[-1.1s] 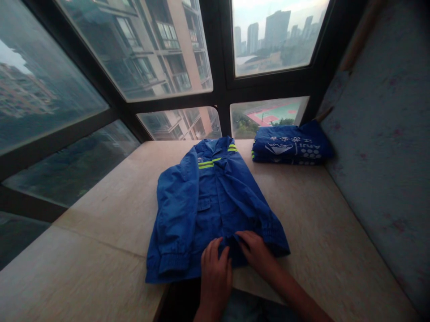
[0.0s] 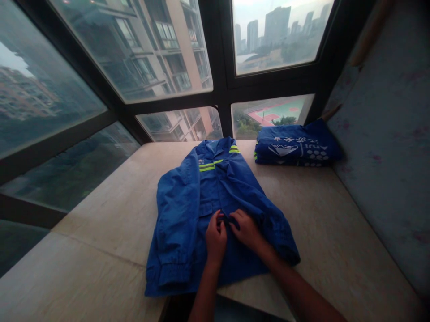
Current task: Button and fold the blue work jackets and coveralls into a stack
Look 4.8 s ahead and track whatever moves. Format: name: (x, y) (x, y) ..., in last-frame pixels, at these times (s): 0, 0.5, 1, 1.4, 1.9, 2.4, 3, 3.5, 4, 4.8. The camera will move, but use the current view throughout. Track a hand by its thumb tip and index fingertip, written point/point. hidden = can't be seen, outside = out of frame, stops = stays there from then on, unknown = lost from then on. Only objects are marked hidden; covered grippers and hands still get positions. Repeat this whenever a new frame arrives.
blue work jacket with reflective stripes: (216, 215) (217, 214) (217, 214) (217, 213) (218, 212) (221, 218) (224, 218) stops
left hand: (221, 223)/(221, 212) (228, 223)/(226, 218) (227, 225)/(229, 218) (228, 225)/(232, 218) (226, 225)/(229, 216) (204, 226)/(210, 219) (226, 205)/(223, 198) (220, 203)/(226, 199) (220, 203)/(227, 199) (202, 208)/(211, 202)
right hand: (232, 224)/(227, 218) (235, 220)/(231, 218) (234, 223)/(230, 222) (234, 224)/(231, 225) (233, 219)/(231, 221) (252, 201)/(248, 200) (229, 199)/(226, 198) (229, 200)/(225, 198) (228, 199)/(227, 201) (246, 192)/(242, 186)

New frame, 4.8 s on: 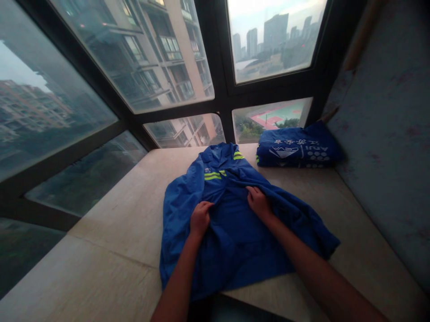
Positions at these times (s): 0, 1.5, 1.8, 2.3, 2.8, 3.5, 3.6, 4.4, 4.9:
blue work jacket with reflective stripes: (230, 222) (236, 230) (235, 231) (235, 231) (235, 232) (236, 233) (236, 233) (238, 241) (237, 233)
left hand: (206, 210)/(215, 204) (226, 197)/(230, 195) (226, 199)/(231, 197) (228, 200)/(232, 199) (228, 200)/(232, 199) (228, 201)/(233, 199) (228, 200)/(233, 198) (221, 204)/(223, 198) (229, 192)/(228, 187)
right hand: (249, 193)/(245, 188) (234, 197)/(231, 198) (233, 198)/(229, 196) (235, 198)/(232, 199) (235, 197)/(233, 197) (236, 197)/(234, 198) (237, 196)/(234, 196) (238, 196)/(233, 191) (233, 189)/(232, 191)

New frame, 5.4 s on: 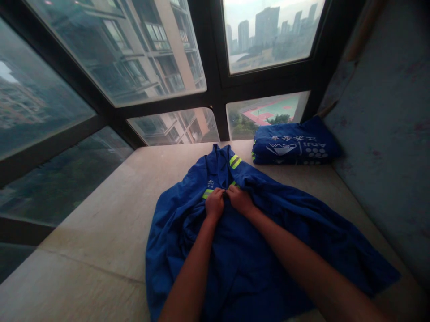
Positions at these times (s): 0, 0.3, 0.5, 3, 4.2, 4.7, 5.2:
blue work jacket with reflective stripes: (234, 241) (236, 242) (238, 243) hidden (89, 246) (91, 253) (91, 253)
dark blue work shirt with reflective stripes: (294, 140) (294, 140) (294, 140) (294, 140) (290, 157) (242, 229) (235, 227)
right hand: (228, 194)/(227, 196) (228, 191)/(228, 194) (230, 187)/(231, 190) (268, 195)/(260, 192) (284, 123)/(281, 120) (257, 187)/(253, 181) (246, 245)/(246, 219)

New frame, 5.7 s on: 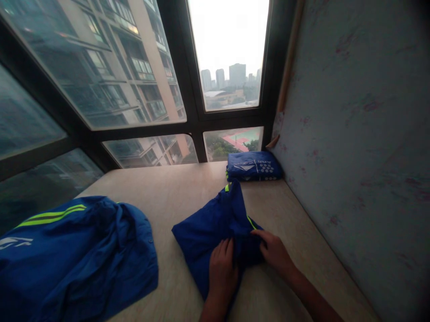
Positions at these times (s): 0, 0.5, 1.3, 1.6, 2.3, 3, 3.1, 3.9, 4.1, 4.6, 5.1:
dark blue work shirt with reflective stripes: (218, 237) (228, 231) (215, 243) (218, 246) (221, 252) (231, 251) (221, 250) (215, 229) (205, 227) (206, 232) (207, 233)
right hand: (263, 243)/(250, 233) (302, 228)/(297, 219) (248, 233)/(239, 227) (267, 283)/(259, 290) (252, 240)/(252, 227) (262, 225)/(255, 214) (249, 207)/(241, 199) (232, 241)/(225, 229) (241, 225)/(229, 219) (227, 279)/(220, 268) (235, 290)/(226, 283)

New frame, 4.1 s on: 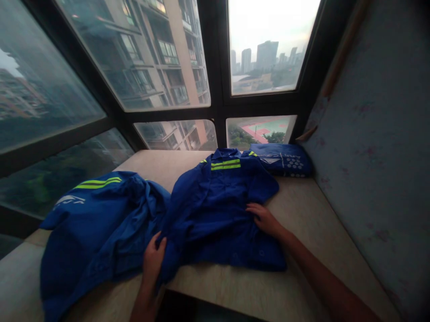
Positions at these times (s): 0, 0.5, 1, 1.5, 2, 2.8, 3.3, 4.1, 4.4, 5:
left hand: (165, 237)/(165, 230) (225, 251)/(231, 248) (232, 256)/(236, 257) (234, 258)/(239, 257) (241, 276)/(242, 268) (238, 266)/(244, 266) (228, 275)/(240, 270) (235, 240)/(237, 237) (237, 241)/(240, 236) (235, 241)/(241, 238)
right hand: (258, 217)/(246, 210) (240, 265)/(234, 254) (248, 277)/(240, 269) (251, 277)/(245, 277) (250, 264)/(246, 268) (250, 265)/(244, 263) (271, 246)/(268, 245) (247, 240)/(241, 238) stops

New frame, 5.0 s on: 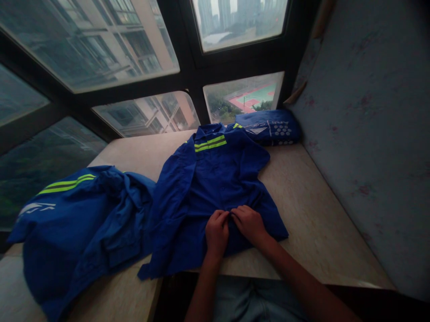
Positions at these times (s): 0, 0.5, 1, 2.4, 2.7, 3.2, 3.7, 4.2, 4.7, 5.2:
dark blue work shirt with reflective stripes: (214, 200) (214, 201) (217, 202) (218, 203) (218, 205) (222, 211) stops
left hand: (226, 218)/(231, 214) (225, 217)/(231, 213) (211, 226)/(217, 221) (222, 195)/(226, 193) (216, 198)/(220, 194) (207, 190)/(213, 182) (219, 183)/(219, 178) (218, 182)/(222, 181) stops
right hand: (234, 215)/(231, 215) (236, 208)/(233, 208) (261, 195)/(259, 194) (230, 190)/(227, 189) (238, 186)/(234, 186) (235, 172)/(232, 166) (225, 180)/(222, 180) (223, 182)/(220, 180) (224, 181)/(221, 181) (224, 182)/(223, 183)

